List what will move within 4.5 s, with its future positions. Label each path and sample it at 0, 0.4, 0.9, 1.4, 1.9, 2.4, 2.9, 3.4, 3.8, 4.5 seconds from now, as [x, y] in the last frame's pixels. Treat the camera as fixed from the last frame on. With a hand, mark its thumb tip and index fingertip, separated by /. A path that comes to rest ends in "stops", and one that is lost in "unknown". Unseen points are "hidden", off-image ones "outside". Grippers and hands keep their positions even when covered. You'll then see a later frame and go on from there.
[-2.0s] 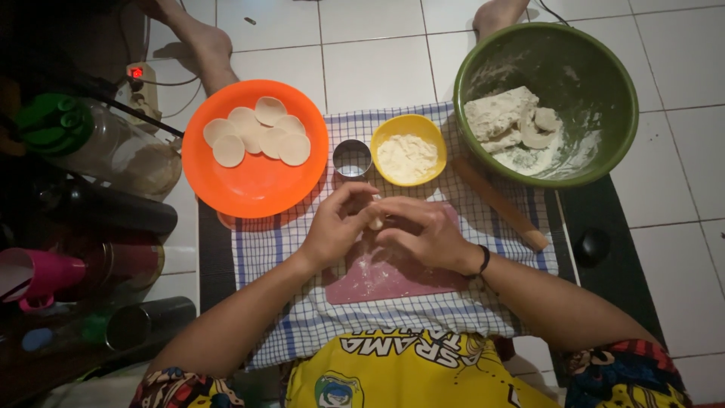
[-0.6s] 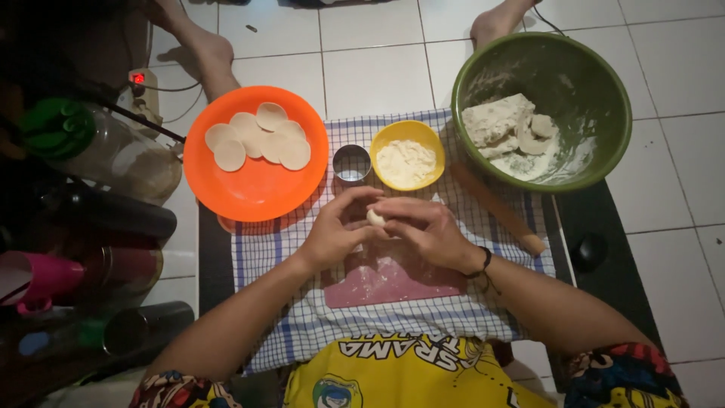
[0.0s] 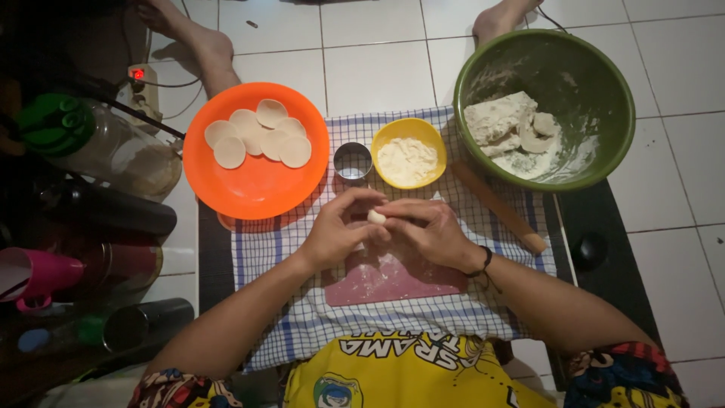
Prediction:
small dough ball: [377, 216] [380, 209] [378, 213] [377, 213] [379, 210] [381, 214] [384, 219] [387, 224] stops
left hand: [392, 234]/[385, 191] [387, 222]/[381, 200] [386, 227]/[382, 203] [384, 225]/[387, 205] [382, 218]/[388, 201] [381, 220]/[392, 203] [378, 217]/[391, 189] [359, 198]/[389, 189] [362, 198]/[389, 193] [368, 202]/[388, 201]
right hand: [385, 224]/[379, 214] [380, 221]/[378, 199] [383, 223]/[378, 208] [382, 227]/[379, 216] [380, 227]/[375, 203] [382, 227]/[380, 199] [386, 228]/[379, 211] [382, 229]/[373, 224] [375, 242]/[366, 235] [371, 241]/[362, 225]

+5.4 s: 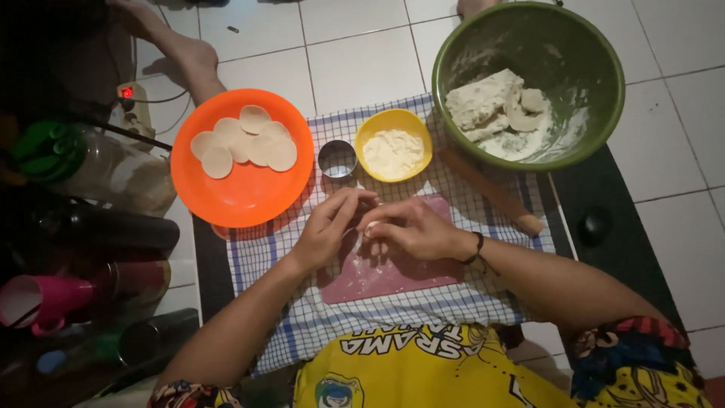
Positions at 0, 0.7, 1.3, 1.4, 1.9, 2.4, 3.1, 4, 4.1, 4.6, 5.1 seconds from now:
small dough ball: [372, 228] [374, 222] hidden hidden hidden [382, 220] [385, 223] [386, 228] [385, 227] stops
flat round dough wrapper: [261, 151] [261, 151] [261, 151] [261, 151] [261, 151] [261, 151] [261, 151] [261, 151] [261, 151] [261, 151] [242, 153]
left hand: [355, 199]/[380, 197] [349, 191]/[372, 189] [358, 198]/[383, 198] [355, 194]/[382, 194] [353, 199]/[383, 202] [350, 196]/[379, 202] [355, 201]/[381, 205] [364, 214]/[376, 208] [363, 212]/[370, 209] [293, 179]/[288, 185] [293, 163]/[274, 146]
right hand: [368, 231]/[354, 229] [367, 235]/[348, 214] [375, 215]/[359, 226] [372, 222]/[357, 215] [376, 219]/[359, 224] [372, 221]/[353, 212] [374, 241]/[359, 217] [383, 231]/[369, 238] [382, 229]/[369, 238] [392, 215]/[382, 231] [384, 225]/[374, 230]

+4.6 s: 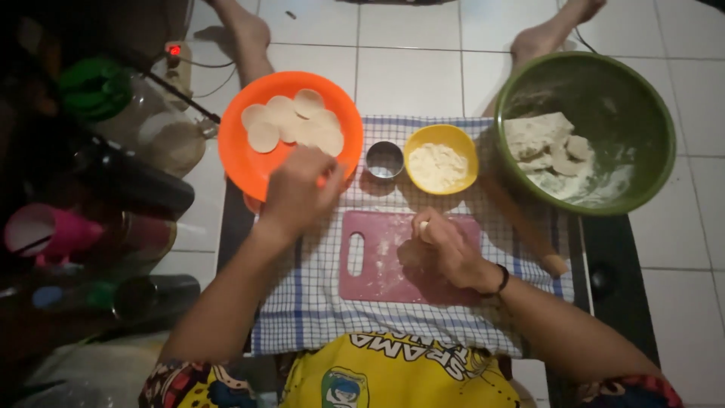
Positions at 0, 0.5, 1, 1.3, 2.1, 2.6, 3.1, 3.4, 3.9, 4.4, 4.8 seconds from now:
small dough ball: [425, 228] [420, 228] [414, 230] [413, 230] [414, 234] stops
flat round dough wrapper: [328, 142] [334, 141] [294, 124] [247, 127] hidden hidden hidden hidden hidden [267, 104] [271, 105]
flat round dough wrapper: [307, 135] [290, 133] [273, 132] [261, 131] hidden hidden [264, 142] stops
left hand: [339, 168]/[333, 173] [336, 153]/[321, 132] [283, 114]/[281, 122] [262, 120]/[250, 120] [292, 132]/[273, 100] [280, 118]/[270, 123] [282, 118]/[267, 121] [279, 116]/[268, 121] [278, 113]/[270, 124] [263, 102]/[253, 104] [322, 130]/[302, 119]
right hand: [428, 222]/[413, 237] [418, 230]/[406, 233] [404, 236]/[391, 226] [407, 237]/[395, 228] [405, 242]/[395, 233] [406, 244]/[394, 235] [401, 241]/[391, 231] [398, 242]/[390, 231] [397, 243]/[390, 231] [400, 246]/[393, 236] [395, 244]/[389, 232]

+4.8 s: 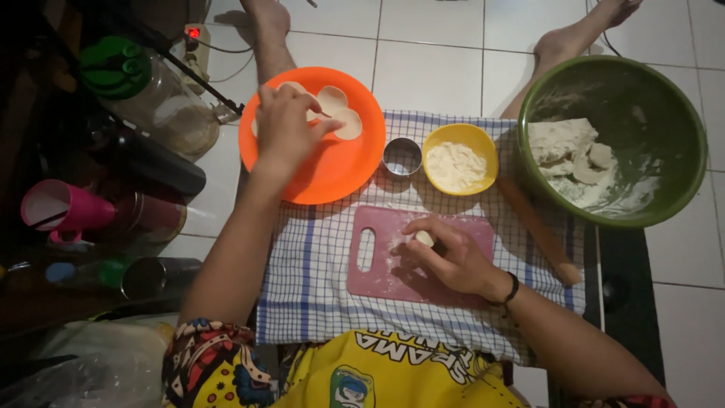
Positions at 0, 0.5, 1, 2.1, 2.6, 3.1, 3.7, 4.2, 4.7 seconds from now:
flat round dough wrapper: [347, 124] [345, 123] [307, 95] [312, 101] stops
left hand: [338, 125]/[317, 112] [349, 138]/[333, 115] [298, 92]/[293, 81] [419, 207]/[440, 211] [418, 205]/[442, 214] [413, 196]/[430, 209] [408, 192]/[433, 210] [413, 195]/[436, 211] [417, 203]/[438, 218]
right hand: [409, 245]/[403, 232] [413, 243]/[406, 236] [417, 252]/[410, 252] [426, 237]/[414, 229] [417, 243]/[406, 243] [407, 253]/[400, 230] [420, 241]/[396, 219] [413, 253]/[407, 247] [409, 262]/[405, 236]

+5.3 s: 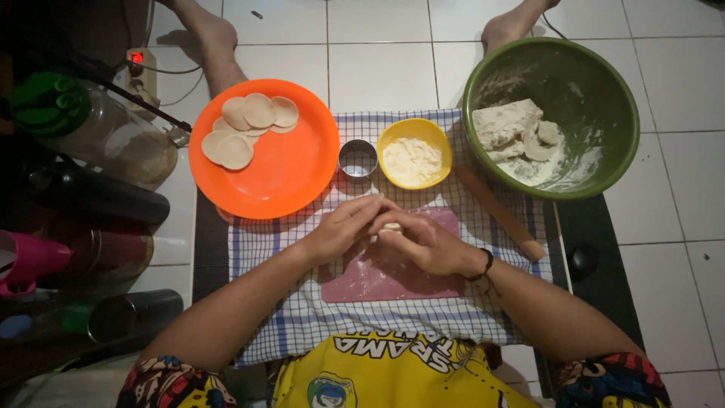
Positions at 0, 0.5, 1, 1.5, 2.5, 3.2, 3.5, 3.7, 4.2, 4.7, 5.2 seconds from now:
small dough ball: [392, 228] [383, 238] [385, 242] [379, 234] [381, 238] [388, 234] [384, 241] [385, 234] [383, 241] stops
right hand: [388, 237]/[373, 234] [389, 254]/[376, 235] [378, 251]/[369, 248] [382, 258]/[371, 227] [385, 249]/[368, 220] [381, 240]/[368, 235] [380, 243]/[367, 242] [381, 248]/[368, 236] [379, 257]/[369, 240] [376, 268]/[367, 236] [378, 249]/[367, 247]

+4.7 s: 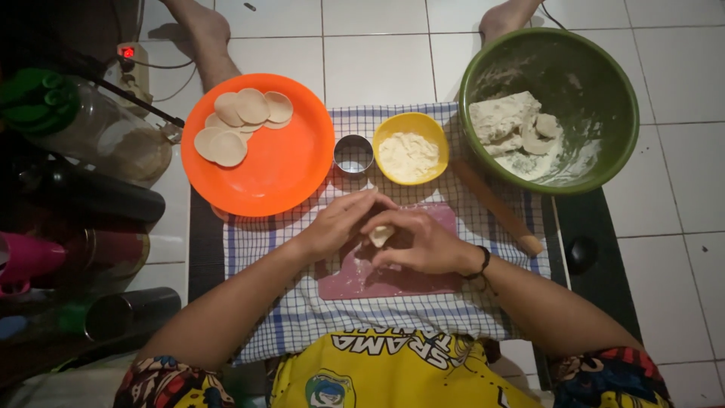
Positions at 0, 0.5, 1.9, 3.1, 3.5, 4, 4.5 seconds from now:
small dough ball: [381, 236] [378, 237] hidden [394, 247] [385, 234] hidden hidden
right hand: [373, 265]/[364, 233] [375, 246]/[363, 244] [379, 237]/[360, 229] [380, 271]/[368, 248] [380, 241]/[358, 222] [382, 248]/[376, 253] [385, 244]/[407, 267]

